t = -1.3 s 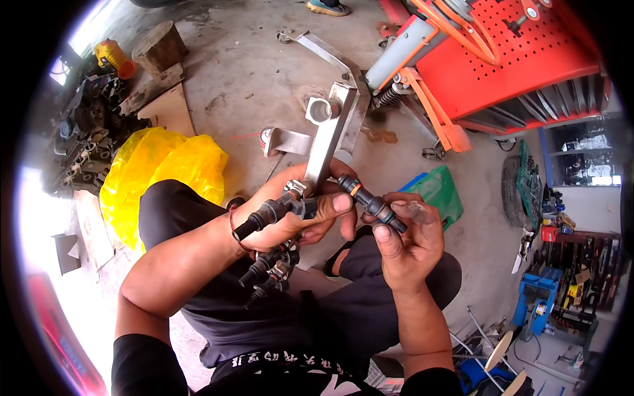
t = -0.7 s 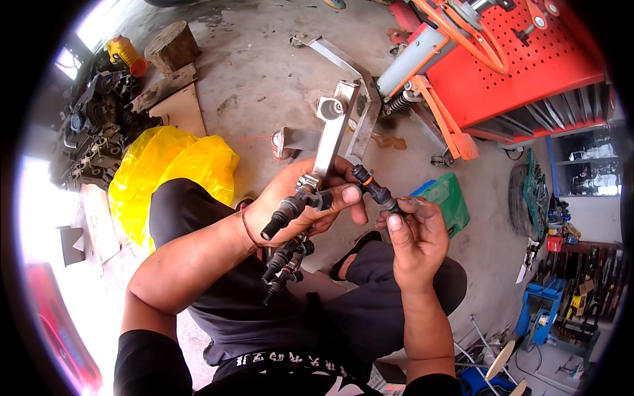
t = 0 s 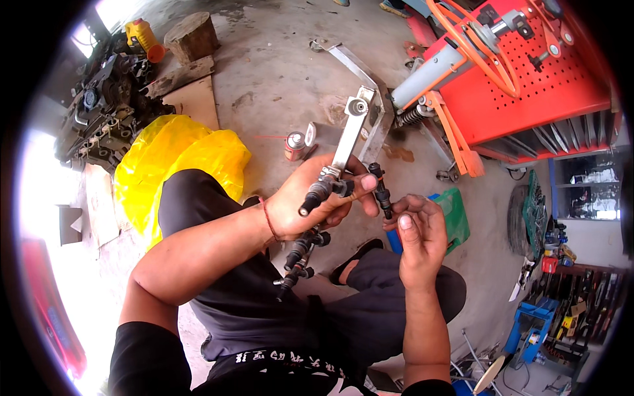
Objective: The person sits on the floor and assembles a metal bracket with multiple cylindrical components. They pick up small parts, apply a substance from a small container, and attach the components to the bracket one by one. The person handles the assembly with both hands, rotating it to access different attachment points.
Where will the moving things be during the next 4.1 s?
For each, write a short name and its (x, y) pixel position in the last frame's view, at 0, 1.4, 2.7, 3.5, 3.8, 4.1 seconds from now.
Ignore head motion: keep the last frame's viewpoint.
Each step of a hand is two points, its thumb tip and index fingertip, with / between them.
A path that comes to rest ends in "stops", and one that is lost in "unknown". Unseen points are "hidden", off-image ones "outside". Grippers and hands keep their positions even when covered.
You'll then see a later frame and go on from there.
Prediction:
metal fuel rail with attached injectors: (329, 183) (335, 194) (261, 177) (322, 184) (345, 194) (338, 192)
black fuel injector with orange ring: (381, 192) hidden (299, 160) (346, 181) (370, 192) (365, 187)
small blue grease jar: hidden hidden (503, 215) (445, 235) stops
left hand: (374, 179)/(366, 186) (362, 180)/(349, 171) (303, 153)/(299, 156) (348, 176)/(340, 175) (372, 188)/(365, 183) (368, 188)/(361, 181)
right hand: (401, 220)/(410, 198) (462, 138)/(465, 120) (486, 217)/(501, 204) (444, 255)/(453, 244) (447, 251)/(449, 242) (447, 251)/(447, 245)

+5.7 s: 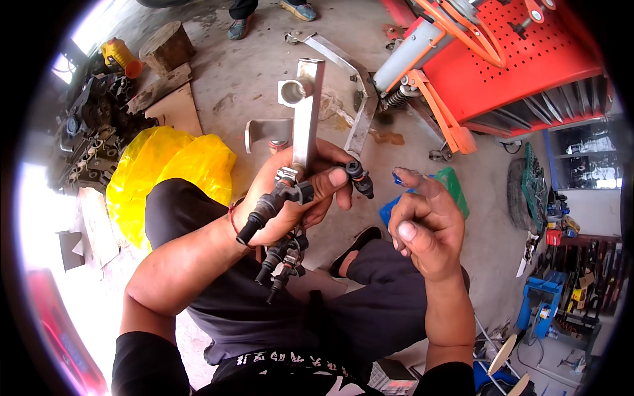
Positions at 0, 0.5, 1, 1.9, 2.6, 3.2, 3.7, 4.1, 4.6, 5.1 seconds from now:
metal fuel rail with attached injectors: (295, 188) (311, 195) (319, 209) (322, 202) (345, 219) (330, 229) (334, 245) (330, 233) (319, 191) (311, 193)
black fuel injector with orange ring: (360, 180) (354, 211) (357, 233) (360, 227) (357, 206) (354, 188) (360, 201) (351, 189) (344, 214) (329, 218)
left hand: (344, 175)/(351, 166) (362, 197)/(364, 188) (364, 223)/(357, 211) (367, 223)/(358, 200) (351, 236)/(356, 201) (351, 210)/(356, 189) (354, 226)/(365, 209) (351, 213)/(360, 201) (355, 204)/(347, 194) (355, 193)/(346, 197)
right hand: (405, 225)/(396, 170) (413, 218)/(387, 175) (380, 248)/(380, 208) (386, 240)/(387, 211) (381, 245)/(376, 207) (379, 243)/(382, 201) (380, 226)/(378, 197) (398, 238)/(370, 198) (374, 230)/(373, 194) (373, 231)/(360, 205)

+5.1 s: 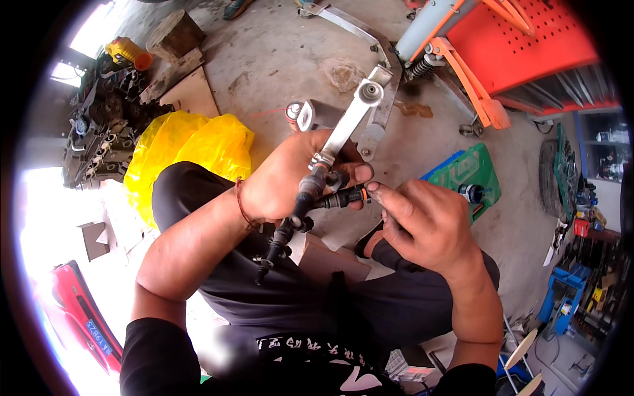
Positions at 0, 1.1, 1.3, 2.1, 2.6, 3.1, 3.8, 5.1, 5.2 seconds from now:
metal fuel rail with attached injectors: (320, 170) (302, 149) (298, 145) (293, 138) (260, 125) (280, 129) (297, 128) (343, 142) (345, 143)
black fuel injector with orange ring: (342, 199) (350, 175) (349, 162) (347, 150) (308, 129) (326, 133) (342, 133) (452, 142) (444, 146)
left hand: (371, 170)/(363, 175) (357, 136)/(354, 150) (358, 136)/(351, 142) (343, 118)/(343, 130) (300, 100)/(301, 111) (322, 106)/(318, 116) (347, 107)/(341, 109) (374, 136)/(361, 121) (372, 137)/(360, 123)
right hand: (395, 215)/(378, 184) (421, 223)/(376, 152) (444, 213)/(382, 146) (405, 164)/(408, 129) (384, 181)/(397, 169) (403, 224)/(402, 213) (358, 220)/(364, 223) (432, 157)/(460, 133) (425, 159)/(457, 137)

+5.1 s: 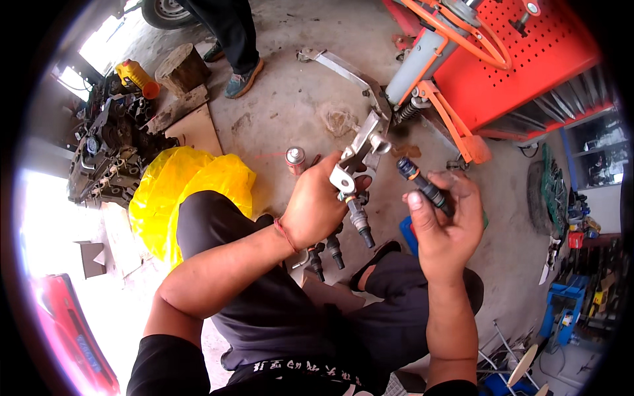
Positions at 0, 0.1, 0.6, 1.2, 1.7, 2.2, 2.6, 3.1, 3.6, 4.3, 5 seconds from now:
metal fuel rail with attached injectors: (339, 188) (341, 189) (344, 195) (338, 206) (327, 206) (319, 203) (317, 204) (317, 200) (321, 200) (324, 201) (328, 194)
black fuel injector with orange ring: (426, 186) (419, 190) (420, 190) (415, 200) (401, 190) (396, 181) (384, 182) (390, 186) (391, 187) (389, 169) (390, 165)
left hand: (365, 182)/(354, 169) (363, 184)/(353, 172) (356, 192)/(346, 177) (353, 209)/(349, 187) (336, 210)/(336, 180) (329, 207)/(327, 171) (329, 207)/(325, 170) (322, 200)/(322, 172) (321, 204)/(324, 180) (336, 205)/(331, 166) (333, 205)/(332, 172)
right hand: (410, 199)/(432, 178) (404, 201)/(429, 182) (407, 195)/(427, 183) (399, 201)/(420, 191) (388, 194)/(405, 177) (383, 185)/(399, 170) (373, 185)/(386, 171) (385, 195)/(388, 203) (398, 179)/(395, 219) (399, 158)/(392, 194) (399, 150)/(396, 189)

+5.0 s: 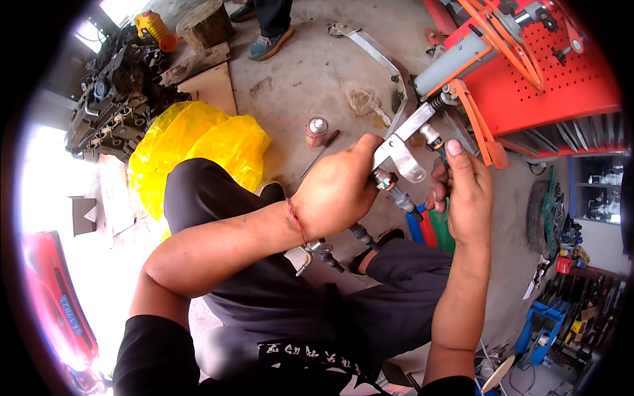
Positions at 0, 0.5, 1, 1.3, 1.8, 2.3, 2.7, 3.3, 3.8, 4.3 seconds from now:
metal fuel rail with attached injectors: (369, 168) (355, 164) (335, 193) (313, 242) (343, 230) (328, 214) (221, 121) (260, 123) (329, 161) (411, 223)
black fuel injector with orange ring: (442, 151) (429, 143) (389, 201) (370, 242) (391, 233) (386, 164) (219, 54) (269, 82) (327, 52) (457, 91)
small metal retaining clip: hidden hidden hidden hidden (334, 158) (334, 158) (334, 158) (330, 157) (429, 146) (526, 197)
left hand: (372, 180)/(377, 146) (362, 185)/(374, 146) (366, 213)/(366, 160) (349, 249)/(333, 221) (372, 232)/(355, 211) (319, 132)/(338, 154) (186, 78)/(204, 65) (229, 85)/(252, 98) (249, 59)/(284, 79) (265, 50)/(394, 112)
right hand: (455, 138)/(441, 176) (441, 128)/(425, 163) (396, 181)/(401, 201) (374, 217)/(397, 231) (395, 212)/(404, 231) (446, 167)/(442, 159) (341, 186)/(344, 189) (327, 164)/(335, 160) (431, 145)/(428, 142) (526, 194)/(517, 174)

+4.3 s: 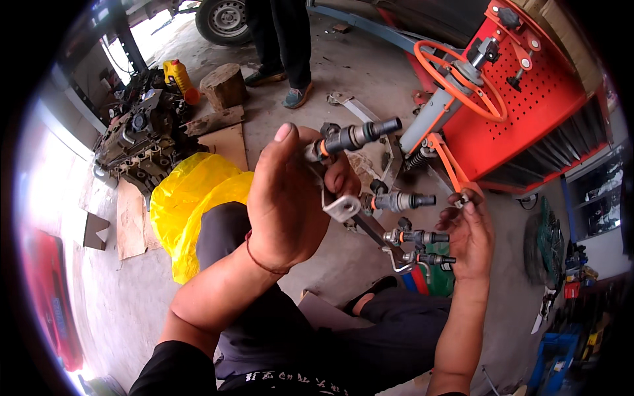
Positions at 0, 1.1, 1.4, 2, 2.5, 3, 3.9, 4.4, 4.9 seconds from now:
metal fuel rail with attached injectors: (342, 203) (348, 178) (349, 192) (348, 201) (347, 199) (332, 210) (331, 216) (338, 190) (344, 199)
black fuel injector with orange ring: (355, 137) (394, 165) (392, 175) (376, 160) (388, 181) (372, 193) (368, 174) (380, 164) (391, 182)
small metal retaining clip: (461, 202) (419, 157) (446, 174) (425, 176) (414, 173) (415, 172) (418, 169) (365, 162) (374, 157)
left hand: (277, 127)/(325, 150) (347, 167)/(357, 169) (331, 154)/(357, 164) (310, 148)/(344, 153) (333, 161)/(354, 174) (341, 164)/(344, 175) (334, 154)/(340, 172) (343, 177)/(345, 173) (345, 196)/(347, 183)
right hand: (471, 206)/(464, 193) (433, 198)/(448, 183) (463, 184)/(463, 168) (432, 187)/(438, 164) (419, 182)/(407, 165) (391, 206)/(398, 194) (429, 185)/(424, 166) (367, 213)/(382, 196) (358, 232)/(371, 208)

